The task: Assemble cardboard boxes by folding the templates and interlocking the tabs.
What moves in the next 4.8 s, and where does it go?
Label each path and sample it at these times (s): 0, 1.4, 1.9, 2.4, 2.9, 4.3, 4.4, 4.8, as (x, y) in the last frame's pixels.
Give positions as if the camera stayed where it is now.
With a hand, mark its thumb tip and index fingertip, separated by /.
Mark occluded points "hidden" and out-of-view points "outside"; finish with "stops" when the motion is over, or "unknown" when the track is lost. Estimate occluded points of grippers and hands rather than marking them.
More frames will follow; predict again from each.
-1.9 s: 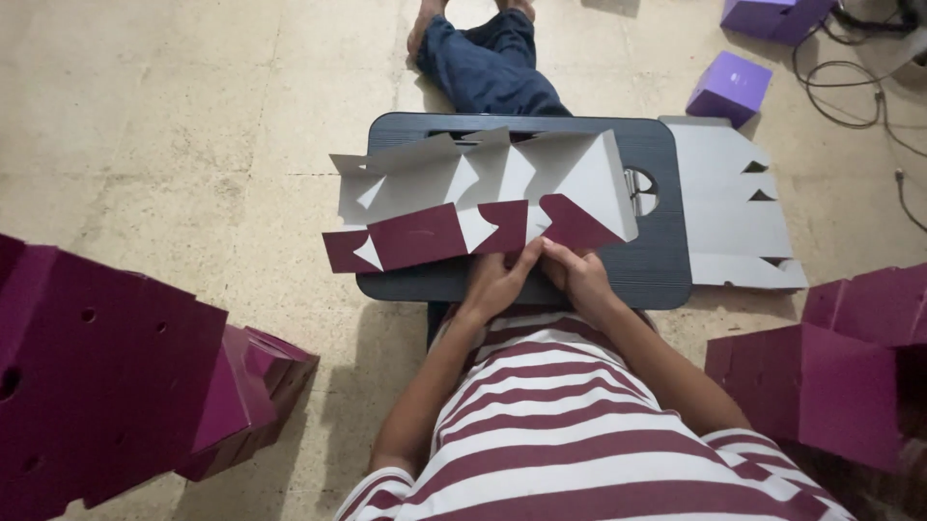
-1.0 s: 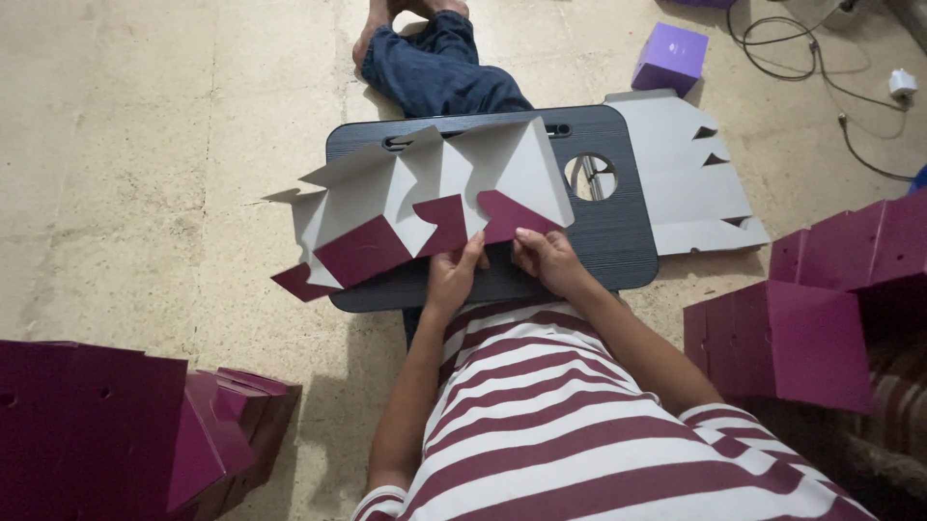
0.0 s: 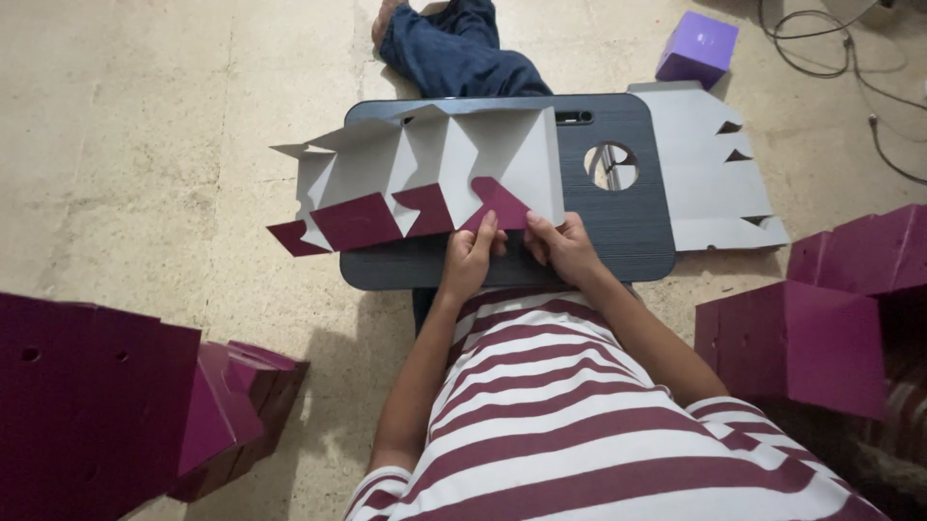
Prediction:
maroon cardboard box template: (423, 177) (434, 203) (409, 184) (410, 200) (403, 198) (416, 195) stops
left hand: (494, 217)/(509, 246) (494, 245)/(531, 275) (522, 191)/(523, 183) (502, 240)/(534, 172) (491, 236)/(539, 161) (496, 230)/(541, 168) (497, 229)/(541, 168) (499, 237)/(541, 171)
right hand: (529, 215)/(526, 246) (574, 211)/(566, 216) (562, 224)/(575, 211) (549, 234)/(550, 219) (538, 228)/(540, 232) (543, 160)/(541, 160) (542, 160)/(542, 162) (545, 174)/(545, 176)

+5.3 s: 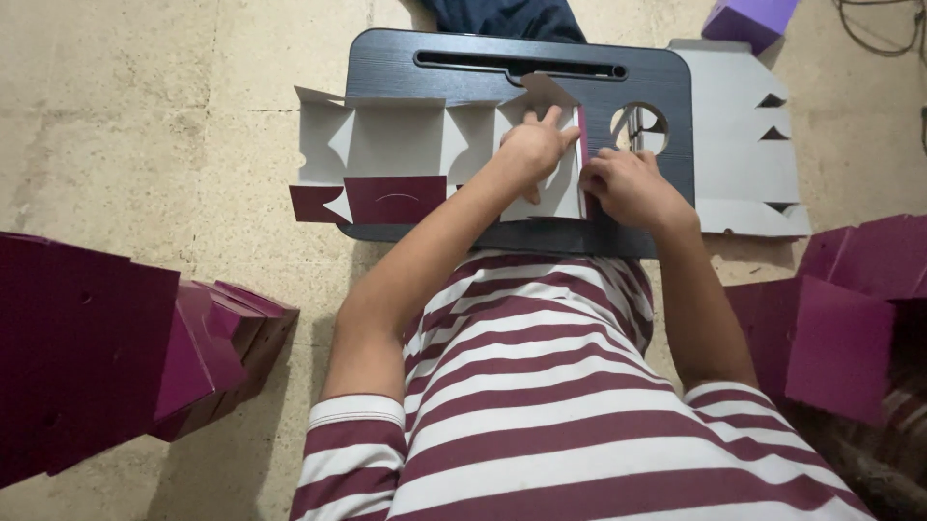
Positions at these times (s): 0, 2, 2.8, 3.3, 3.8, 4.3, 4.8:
maroon cardboard box template: (440, 155) (454, 154) (453, 156) (462, 153) (494, 156) (516, 132) (509, 129)
right hand: (583, 187)/(585, 187) (587, 203)/(583, 197) (588, 203)/(585, 197) (603, 204)/(598, 191) (642, 173)/(634, 160) (692, 209)/(678, 220) (628, 208)/(609, 214)

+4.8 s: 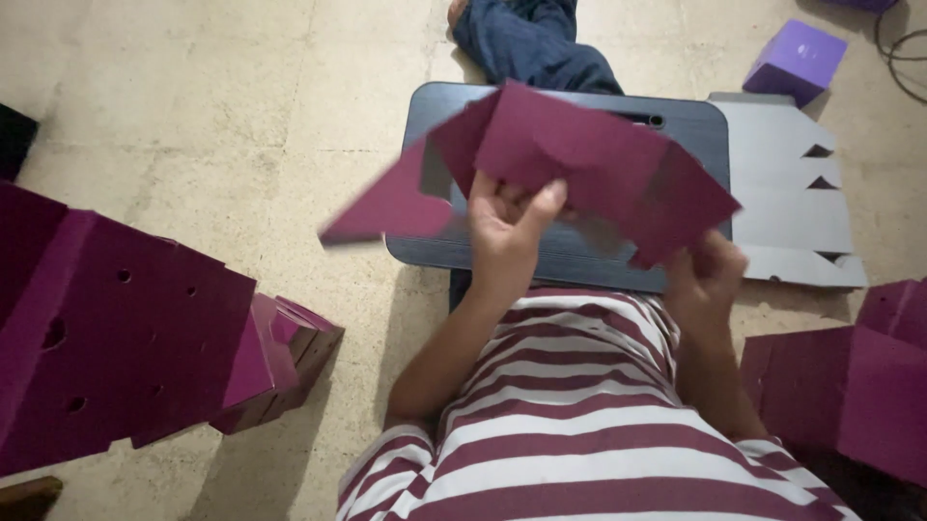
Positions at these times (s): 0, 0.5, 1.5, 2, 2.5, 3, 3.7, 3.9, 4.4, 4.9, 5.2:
maroon cardboard box template: (558, 159) (602, 186) (576, 185) (569, 185) (566, 185) (566, 184) (564, 194) (556, 192) (529, 199) stops
left hand: (558, 189)/(528, 142) (564, 224)/(543, 187) (572, 212)/(538, 190) (572, 207)/(542, 188) (594, 209)/(563, 197) (610, 221)/(555, 194) (591, 215)/(549, 175) (577, 199)/(540, 155) (587, 266)/(593, 223) (563, 267)/(563, 255) (551, 265)/(556, 260)
right hand: (672, 236)/(653, 243) (836, 245)/(752, 213) (718, 201)/(699, 230) (671, 218)/(653, 236) (623, 207)/(604, 237) (626, 201)/(610, 220) (609, 248)/(641, 175) (607, 249)/(631, 185) (639, 213)/(623, 205) (591, 274)/(590, 235) (601, 272)/(598, 258)

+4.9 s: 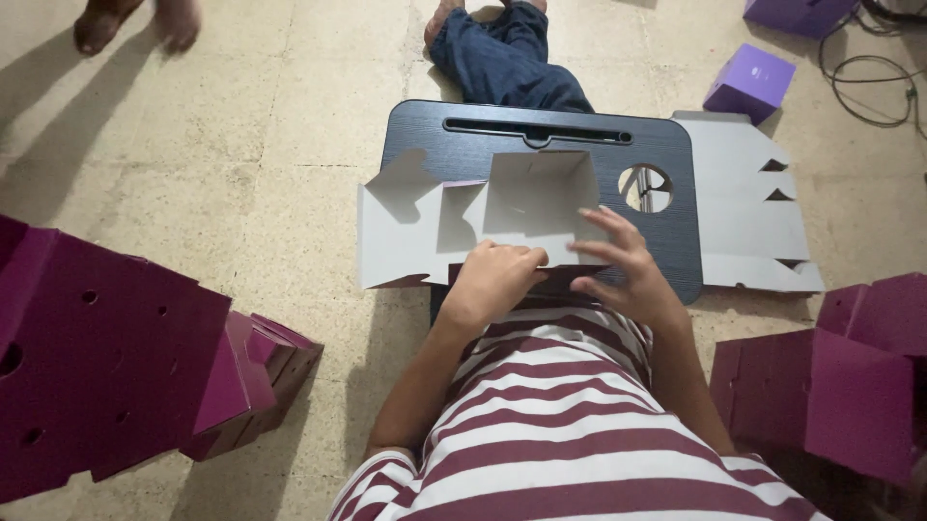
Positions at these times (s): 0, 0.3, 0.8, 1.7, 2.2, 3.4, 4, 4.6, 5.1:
maroon cardboard box template: (507, 214) (508, 216) (524, 209) (539, 240) (533, 250) (573, 155) (582, 200) (561, 202) (574, 197)
left hand: (542, 276)/(543, 264) (531, 274)/(536, 269) (528, 248)/(537, 238) (546, 217)/(567, 191) (559, 230)/(574, 204) (598, 297)/(587, 231) (532, 237)/(550, 222) (469, 207)/(485, 193) (498, 222)/(501, 202)
right hand: (570, 282)/(567, 244) (579, 280)/(576, 266) (650, 260)/(654, 256) (596, 200)/(601, 185) (577, 227)/(571, 211) (653, 176)/(653, 168) (551, 241)/(575, 224) (562, 259)/(566, 252) (592, 250)/(596, 255)

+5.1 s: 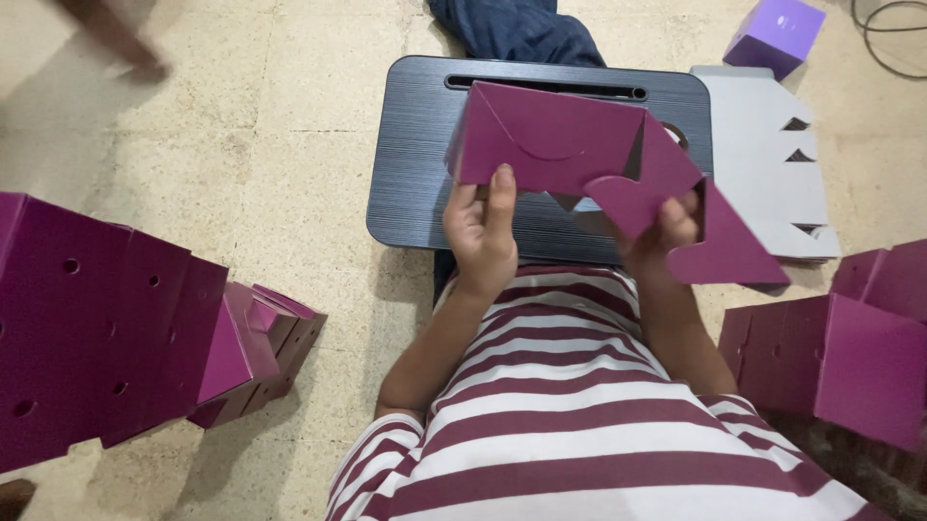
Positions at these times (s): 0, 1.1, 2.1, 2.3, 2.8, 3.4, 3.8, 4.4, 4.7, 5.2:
maroon cardboard box template: (587, 152) (563, 145) (577, 138) (587, 136) (665, 143) (659, 148) (637, 154) (619, 113) (572, 58) (585, 76)
left hand: (505, 179)/(508, 158) (531, 191)/(533, 162) (546, 182)/(556, 197) (553, 189)/(563, 186) (533, 255)/(471, 189) (575, 274)/(480, 217) (547, 255)/(461, 242) (551, 203)/(453, 175) (517, 161)/(425, 140) (520, 162)/(431, 133)
right hand: (604, 210)/(607, 216) (596, 177)/(569, 210) (567, 175)/(583, 158) (577, 169)/(591, 152) (662, 147)/(664, 146) (723, 121)/(693, 136) (722, 109)/(685, 125) (624, 169)/(599, 146) (542, 261)/(533, 246) (559, 193)/(551, 165)

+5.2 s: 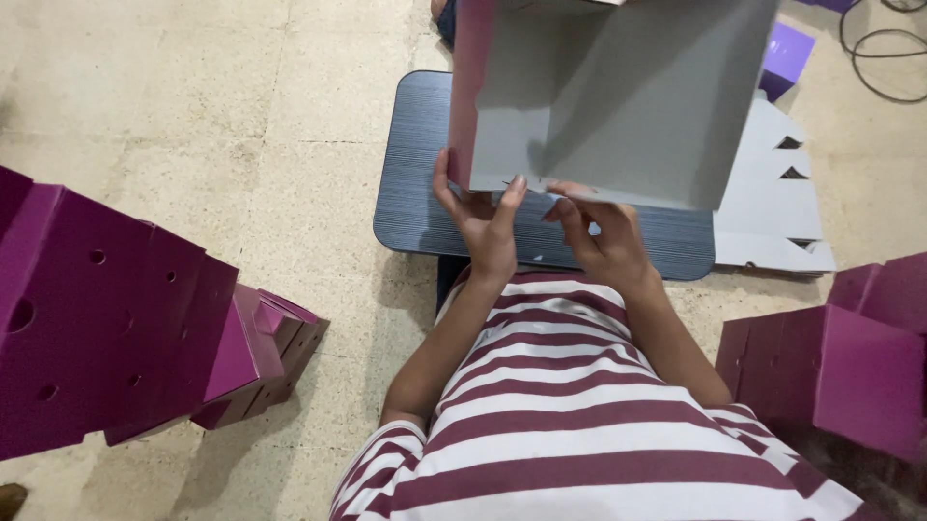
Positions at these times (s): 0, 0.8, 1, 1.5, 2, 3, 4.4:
maroon cardboard box template: (587, 98) (526, 98) (546, 97) (539, 98) (534, 98) (541, 98) (522, 103)
left hand: (524, 179)/(438, 150) (497, 163)/(432, 157) (524, 172)/(453, 163) (534, 174)/(460, 162) (524, 170)/(456, 164) (537, 180)/(464, 166) (496, 172)/(456, 178)
right hand: (561, 209)/(554, 182) (554, 208)/(565, 197) (574, 184)/(589, 179) (556, 189)/(567, 185) (554, 191)/(553, 181) (559, 190)/(569, 199) (533, 218)/(521, 194)

